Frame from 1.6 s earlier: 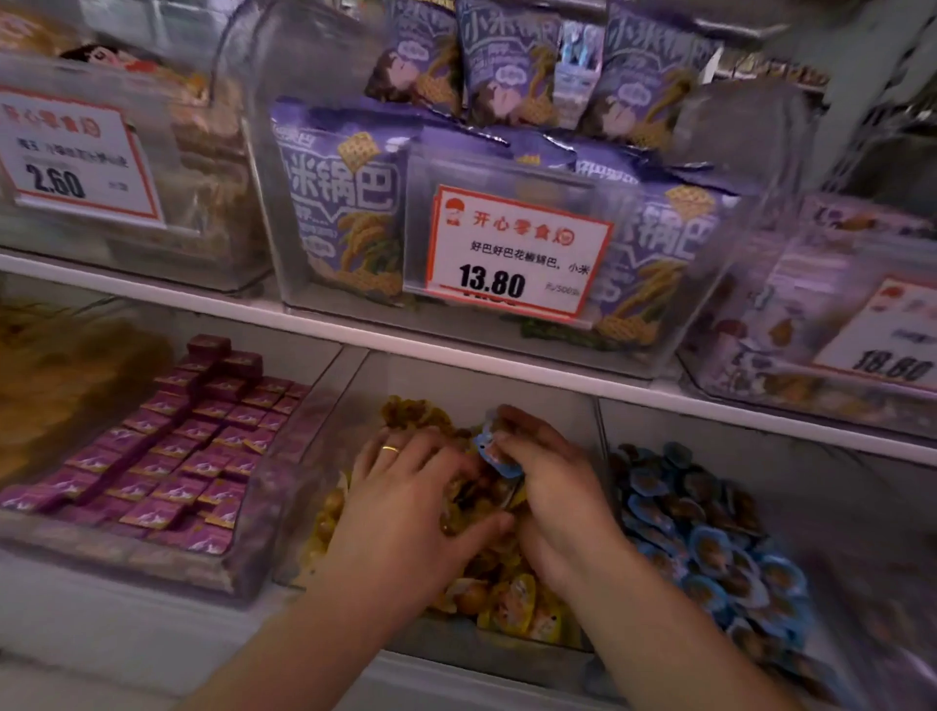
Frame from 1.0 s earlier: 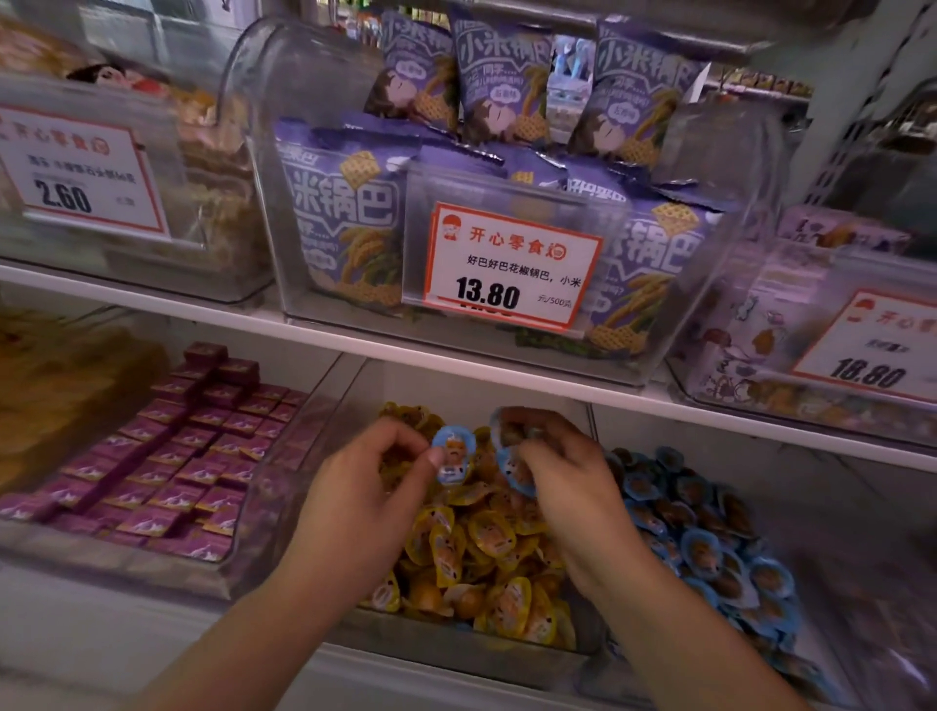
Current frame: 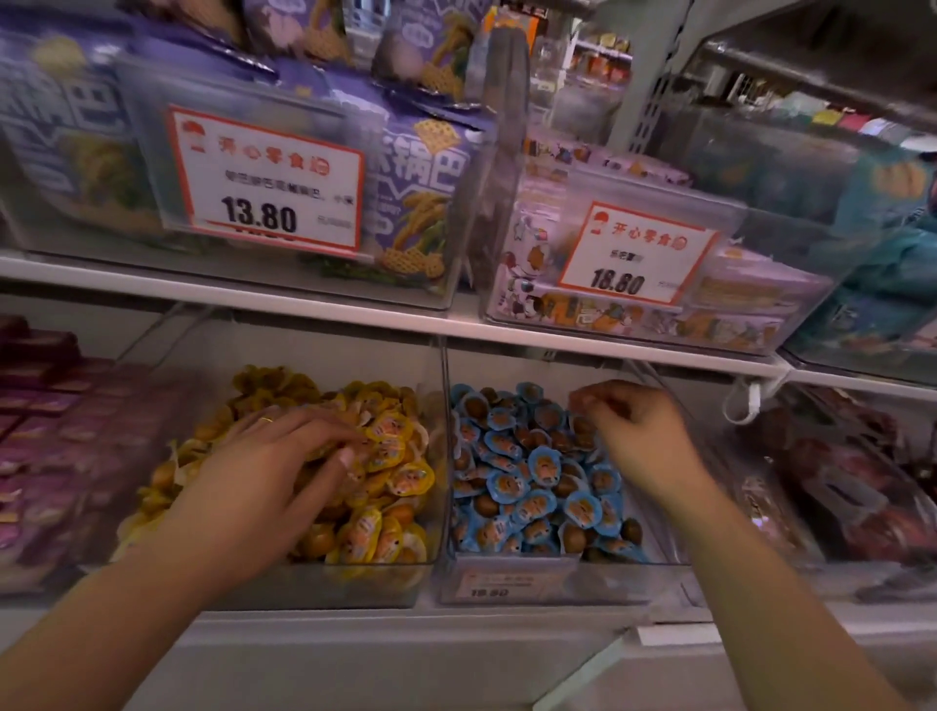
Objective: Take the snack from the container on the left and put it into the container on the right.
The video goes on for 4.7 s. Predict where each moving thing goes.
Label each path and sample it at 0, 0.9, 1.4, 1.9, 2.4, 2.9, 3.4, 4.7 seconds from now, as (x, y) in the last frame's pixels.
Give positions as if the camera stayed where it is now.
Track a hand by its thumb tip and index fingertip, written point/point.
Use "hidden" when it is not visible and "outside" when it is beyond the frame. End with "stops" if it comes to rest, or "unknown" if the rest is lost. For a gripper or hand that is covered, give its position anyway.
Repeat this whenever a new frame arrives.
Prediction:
blue snack cup: hidden hidden hidden hidden hidden (376, 397) (410, 401) (465, 379)
left hand: (350, 454)/(363, 444) (258, 460)/(275, 440) (262, 453)/(277, 442) (265, 448)/(277, 440) (300, 432)/(288, 375) (289, 410)/(298, 386) (333, 403)/(322, 401) (354, 347)/(343, 364)
right hand: (588, 399)/(570, 402) (371, 393)/(385, 375) (319, 444)/(340, 435) (315, 423)/(320, 420) (275, 426)/(273, 409) (382, 415)/(356, 383) (398, 411)/(385, 384) (451, 375)/(441, 388)

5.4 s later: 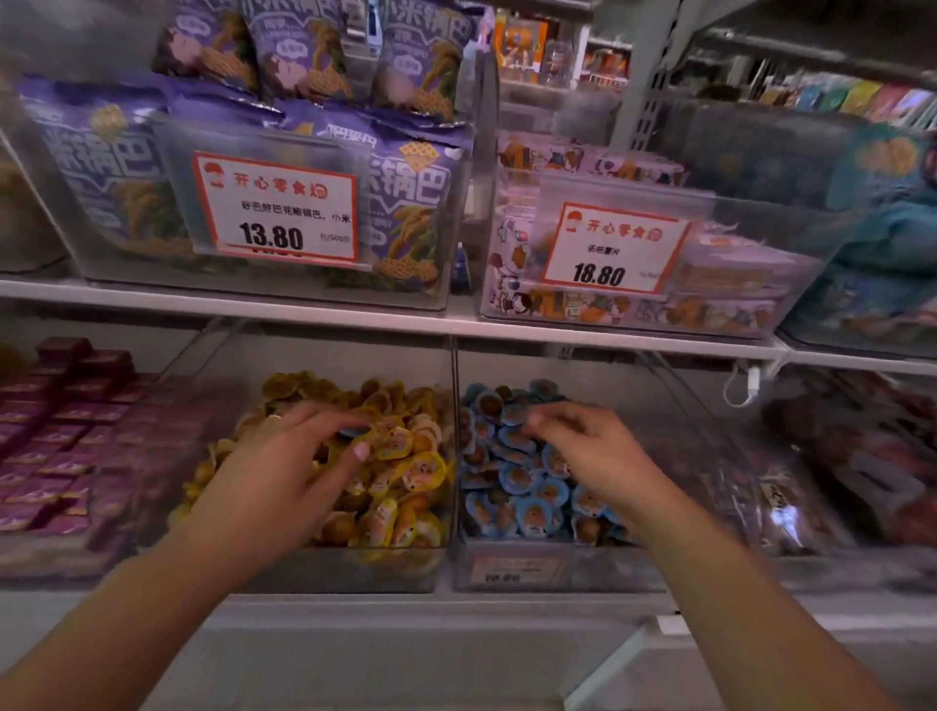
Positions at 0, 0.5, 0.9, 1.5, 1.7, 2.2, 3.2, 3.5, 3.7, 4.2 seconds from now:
blue snack cup: hidden (338, 420) (393, 356) (417, 373) (419, 372) (418, 376) (368, 435) hidden hidden hidden
blue snack cup: hidden hidden hidden (301, 504) (301, 504) (301, 504) (301, 504) (301, 504) (269, 502) (277, 472)
left hand: (365, 445)/(375, 424) (294, 471)/(296, 426) (288, 457)/(299, 428) (405, 498)/(418, 424) (368, 416)/(370, 371) (354, 451)/(373, 416) (319, 459)/(307, 451) (285, 474)/(309, 466) (318, 506)/(320, 477) (335, 487)/(325, 482)
right hand: (527, 412)/(520, 415) (327, 425)/(328, 417) (386, 359)/(385, 360) (421, 372)/(406, 362) (422, 373)/(408, 362) (420, 376)/(406, 368) (369, 451)/(357, 423) (341, 491)/(333, 472) (317, 518)/(315, 479) (353, 480)/(365, 451)

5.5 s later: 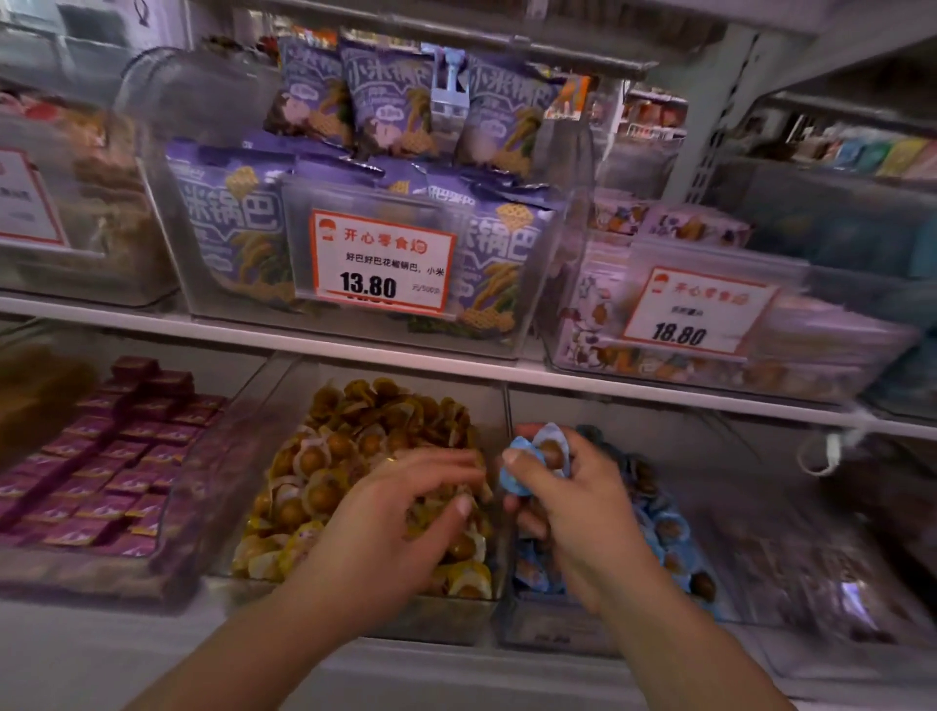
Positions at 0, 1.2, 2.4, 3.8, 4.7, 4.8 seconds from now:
left hand: (470, 498)/(488, 475) (422, 505)/(432, 475) (344, 462)/(337, 419) (420, 517)/(445, 510) (454, 547)/(449, 471) (459, 554)/(455, 464)
right hand: (509, 451)/(511, 443) (496, 481)/(491, 451) (400, 534)/(388, 490) (657, 492)/(655, 518) (480, 517)/(461, 503) (480, 514)/(463, 504)

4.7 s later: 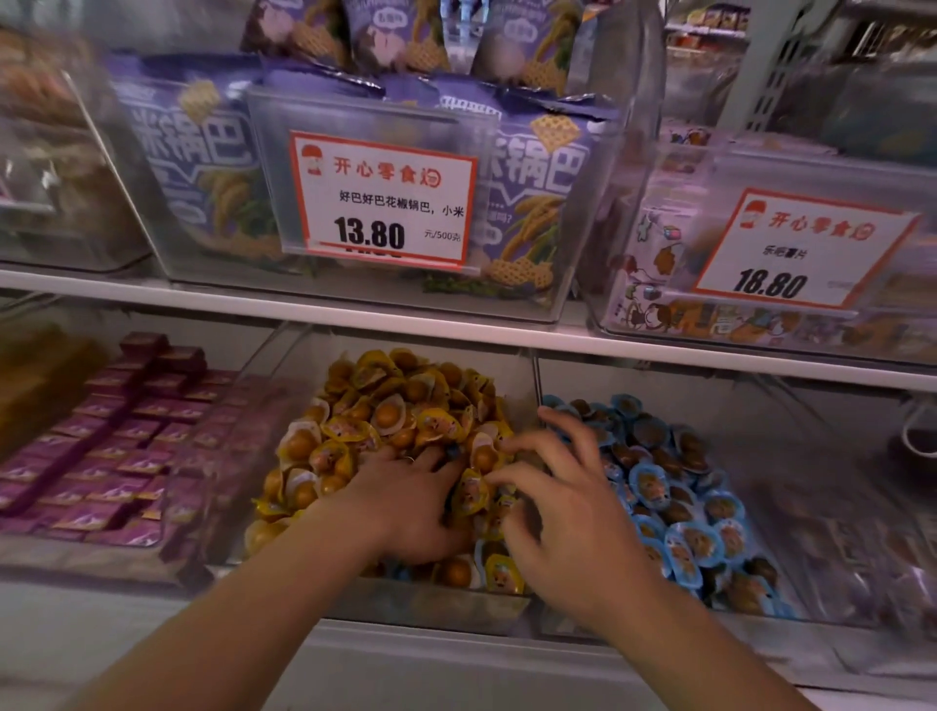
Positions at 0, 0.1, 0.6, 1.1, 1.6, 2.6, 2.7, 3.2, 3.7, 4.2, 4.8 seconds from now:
blue snack cup: hidden hidden hidden hidden (349, 503) (320, 430) (413, 431) (432, 469) hidden hidden hidden
blue snack cup: hidden hidden hidden hidden hidden (356, 524) (356, 524) (410, 437) hidden hidden hidden
left hand: (481, 530)/(473, 447) (487, 537)/(479, 439) (495, 566)/(513, 484) (402, 455)/(396, 443) (335, 394)/(375, 423) (340, 432)/(360, 395) (389, 470)/(384, 455) (433, 447)/(421, 413) (631, 516)/(595, 354) (471, 429)/(508, 408) (450, 522)/(444, 497)
right hand: (510, 501)/(489, 485) (510, 498)/(491, 486) (510, 496)/(489, 483) (509, 455)/(483, 442) (373, 478)/(371, 460) (407, 432)/(405, 420) (426, 419)/(417, 400) (445, 426)/(408, 436) (574, 423)/(530, 412) (682, 404)/(673, 384) (524, 491)/(501, 472)

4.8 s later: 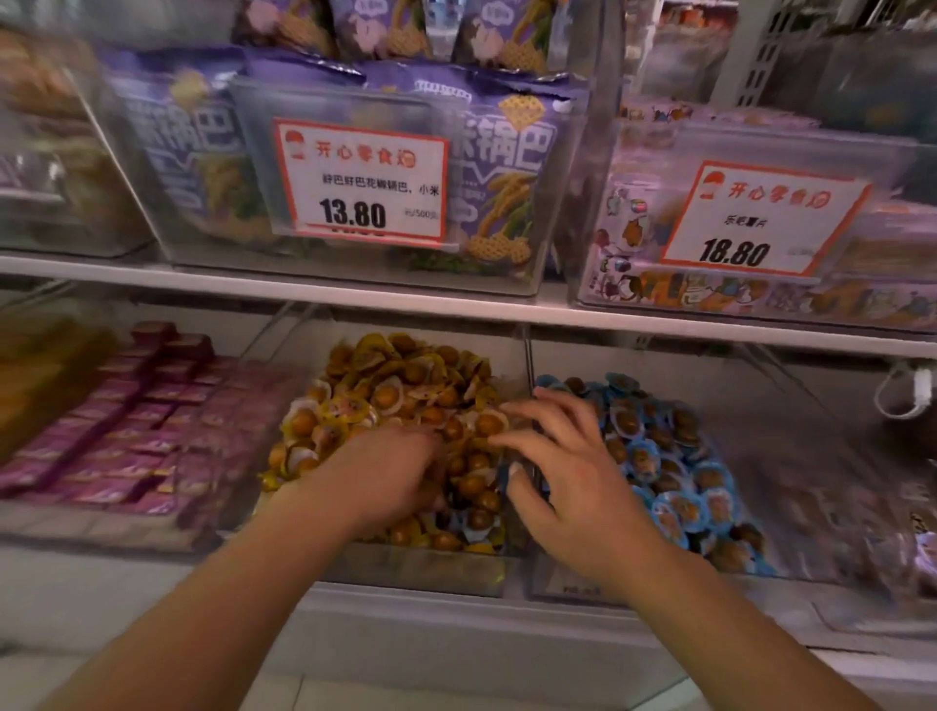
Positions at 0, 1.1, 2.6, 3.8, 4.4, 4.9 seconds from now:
left hand: (445, 495)/(440, 472) (450, 483)/(451, 475) (488, 540)/(504, 505) (486, 462)/(492, 432) (453, 447)/(476, 425) (498, 531)/(507, 446)
right hand: (512, 462)/(492, 445) (498, 442)/(480, 445) (568, 407)/(553, 399) (586, 411)/(585, 398) (548, 422)/(535, 405) (539, 420)/(529, 401)

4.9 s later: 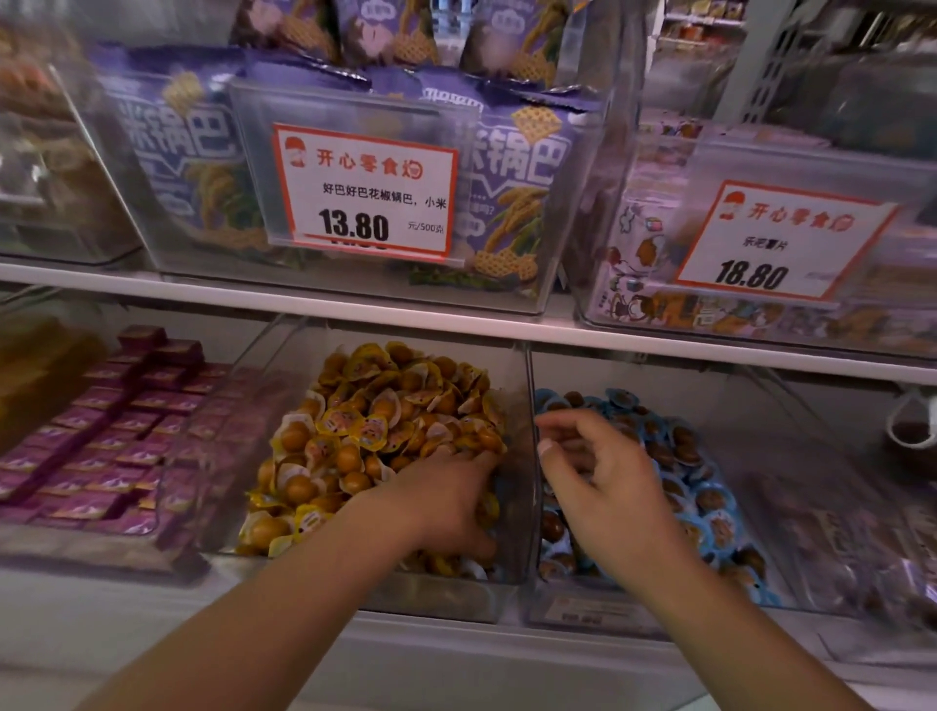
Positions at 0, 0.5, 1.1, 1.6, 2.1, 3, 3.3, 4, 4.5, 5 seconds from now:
bunch of blue snack cups: hidden hidden (404, 435) (352, 425) (359, 440) (620, 445) hidden hidden hidden hidden
blue snack cup: hidden hidden (487, 571) (487, 571) (398, 539) hidden hidden hidden hidden hidden
left hand: (496, 552)/(506, 462) (490, 559)/(494, 502) (421, 407)/(424, 395) (343, 401)/(357, 400) (344, 400)/(361, 407) (574, 495)/(552, 387) (454, 476)/(473, 457) (444, 473)/(467, 456) (497, 573)/(506, 512) (492, 576)/(504, 563)
right hand: (542, 438)/(532, 418) (543, 444)/(532, 419) (556, 413)/(535, 394) (362, 456)/(342, 438) (415, 521)/(399, 511) (597, 405)/(589, 406) (582, 456)/(574, 473) (521, 498)/(492, 493) stops

